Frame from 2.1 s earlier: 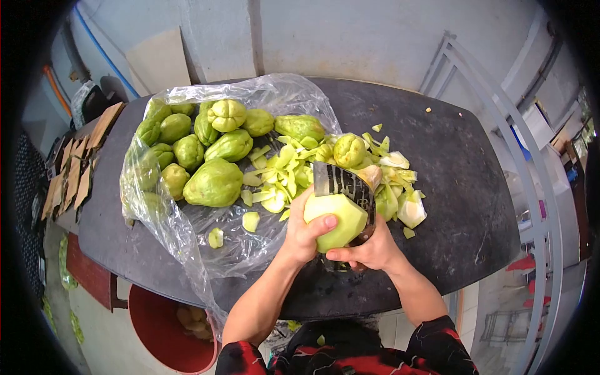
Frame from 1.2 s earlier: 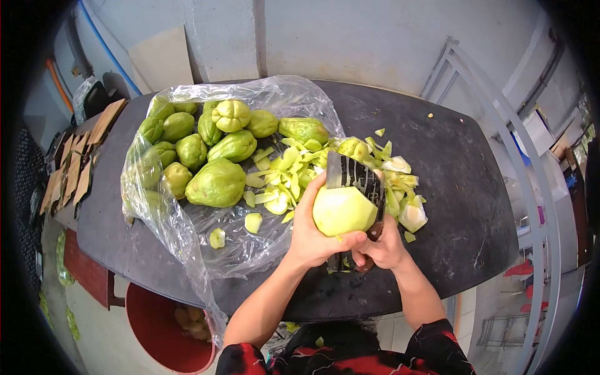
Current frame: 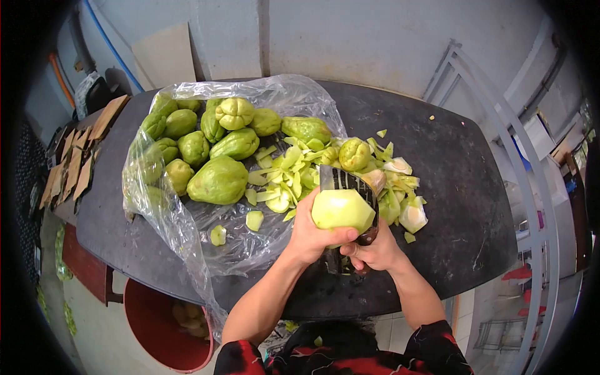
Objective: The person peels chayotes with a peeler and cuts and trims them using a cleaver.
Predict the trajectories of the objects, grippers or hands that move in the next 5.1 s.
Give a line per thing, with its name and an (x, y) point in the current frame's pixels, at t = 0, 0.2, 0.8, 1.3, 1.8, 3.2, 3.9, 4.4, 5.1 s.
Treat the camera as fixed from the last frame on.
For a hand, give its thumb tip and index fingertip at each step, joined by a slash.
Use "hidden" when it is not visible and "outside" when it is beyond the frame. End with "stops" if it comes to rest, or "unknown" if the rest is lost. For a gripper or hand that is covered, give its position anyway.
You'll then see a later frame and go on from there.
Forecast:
cleaver with dark blade and wooden handle: (351, 184) (353, 185) (345, 190) (344, 188) (340, 188) (332, 189) (318, 195) (356, 183) (342, 197)
peeled chayote: (342, 212) (344, 212) (342, 221) (340, 220) (341, 220) (342, 220) (347, 220) (317, 188) (286, 184)
left hand: (358, 232)/(348, 196) (359, 233)/(350, 197) (349, 235)/(349, 199) (349, 230)/(347, 196) (350, 227)/(346, 199) (342, 220)/(341, 198) (339, 214)/(342, 196) (284, 177)/(300, 170) (263, 177)/(268, 171)
right hand: (340, 246)/(342, 231) (340, 247)/(342, 234) (340, 256)/(339, 227) (332, 253)/(334, 226) (329, 256)/(334, 229) (330, 260)/(332, 235) (331, 261)/(333, 231) (350, 188)/(358, 204) (344, 220)/(352, 233)

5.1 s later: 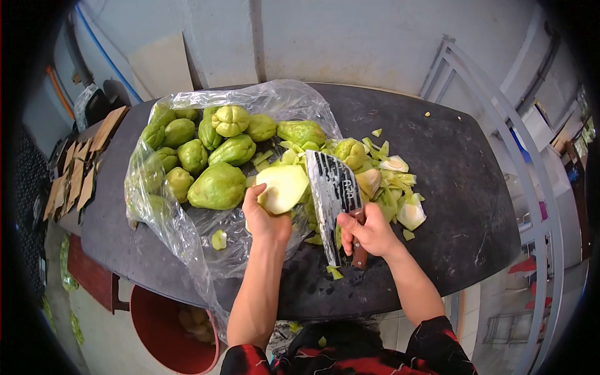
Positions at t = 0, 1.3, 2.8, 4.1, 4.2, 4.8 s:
cleaver with dark blade and wooden handle: (336, 197) (338, 214) (355, 206) (297, 224) (301, 217) (326, 206)
peeled chayote: (282, 187) (281, 193) (309, 210) (299, 201) (302, 198) (304, 198)
left hand: (258, 181)/(264, 175) (252, 183)/(285, 159) (287, 188)/(320, 179) (276, 223)/(284, 175) (285, 216)/(284, 171) (312, 202)/(282, 163)
right hand: (338, 219)/(347, 232) (351, 216)/(355, 232) (368, 213)/(373, 228) (325, 247)/(325, 236) (325, 246)/(328, 236) (342, 228)/(351, 230)

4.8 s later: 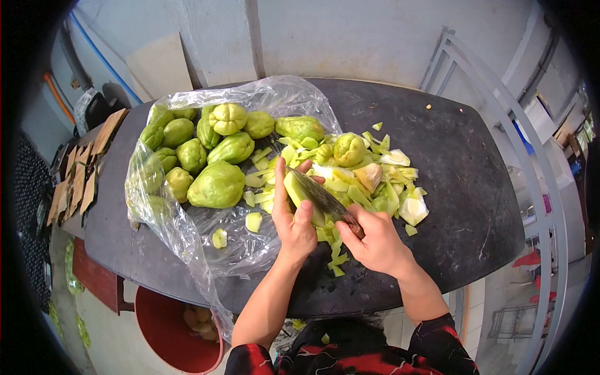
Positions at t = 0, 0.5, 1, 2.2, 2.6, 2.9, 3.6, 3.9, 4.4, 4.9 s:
cleaver with dark blade and wooden handle: (324, 202) (336, 208) (341, 207) (352, 214) (354, 216) (354, 216) (353, 221) (348, 222) (350, 214) (384, 180)
peeled chayote: (301, 195) (297, 195) (303, 193) (289, 201) (291, 203) (293, 203) (291, 203) (303, 209) (315, 211) (286, 193)
left hand: (308, 199)/(279, 160) (303, 197)/(280, 155) (312, 200)/(290, 154) (255, 185)/(292, 157) (259, 186)/(295, 160) (262, 187)/(297, 160) (259, 184)/(297, 159) (275, 187)/(307, 164) (292, 189)/(320, 169) (257, 178)/(283, 159)
right hand: (341, 225)/(350, 227) (348, 229)/(354, 228) (353, 225)/(360, 223) (363, 218)/(377, 232) (365, 221)/(377, 232) (365, 219)/(378, 230) (365, 223)/(378, 234) (354, 226)/(367, 237) (351, 220)/(363, 233) (384, 192)/(385, 199)

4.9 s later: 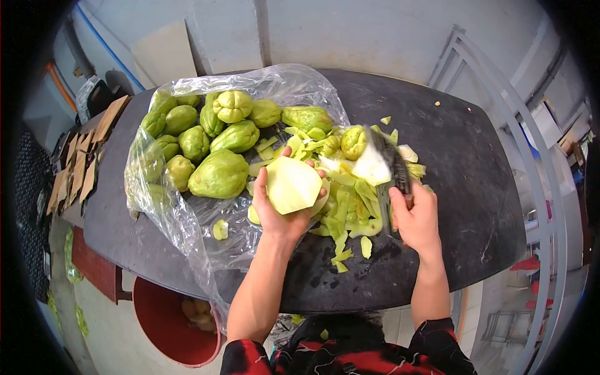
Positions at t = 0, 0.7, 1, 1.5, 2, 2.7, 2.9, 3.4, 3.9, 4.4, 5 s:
cleaver with dark blade and wooden handle: (394, 176) (442, 164) (436, 166) (429, 171) (427, 171) (373, 197) (375, 191) (355, 214) (347, 225) (344, 224) (356, 214)
peeled chayote: (292, 186) (129, 284) (200, 312) hidden hidden hidden hidden hidden hidden hidden hidden
peeled chayote half: (321, 195) (321, 195) (321, 195) (321, 195) (323, 189) (330, 163) (335, 168) (297, 171) (286, 174) stops
left hand: (262, 169)/(290, 149) (133, 284)/(117, 270) (207, 310)/(207, 305) (152, 257)/(132, 243) (321, 209)/(320, 167) (303, 148)/(324, 149) (314, 155)/(341, 153) (264, 163)/(294, 146) (255, 165)/(285, 136) (259, 167)/(288, 140) (259, 168)/(287, 141)
right hand: (393, 189)/(394, 196) (441, 177)/(439, 183) (436, 178)/(434, 182) (428, 182)/(428, 184) (427, 183)/(428, 184) (382, 210)/(383, 213) (386, 202)/(389, 211) (371, 219)/(378, 233) (366, 227)/(377, 244) (360, 226)/(370, 243) (372, 217)/(379, 232)

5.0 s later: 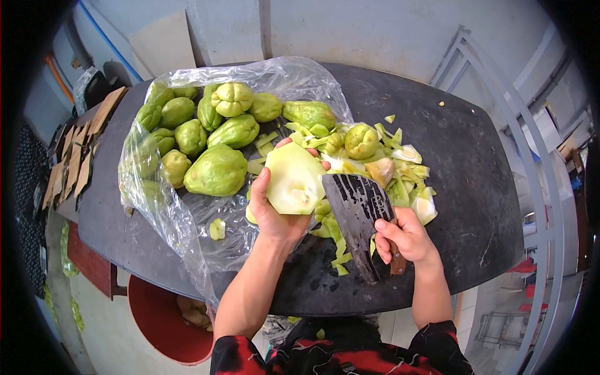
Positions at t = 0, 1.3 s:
cleaver with dark blade and wooden handle: (360, 217) (366, 201)

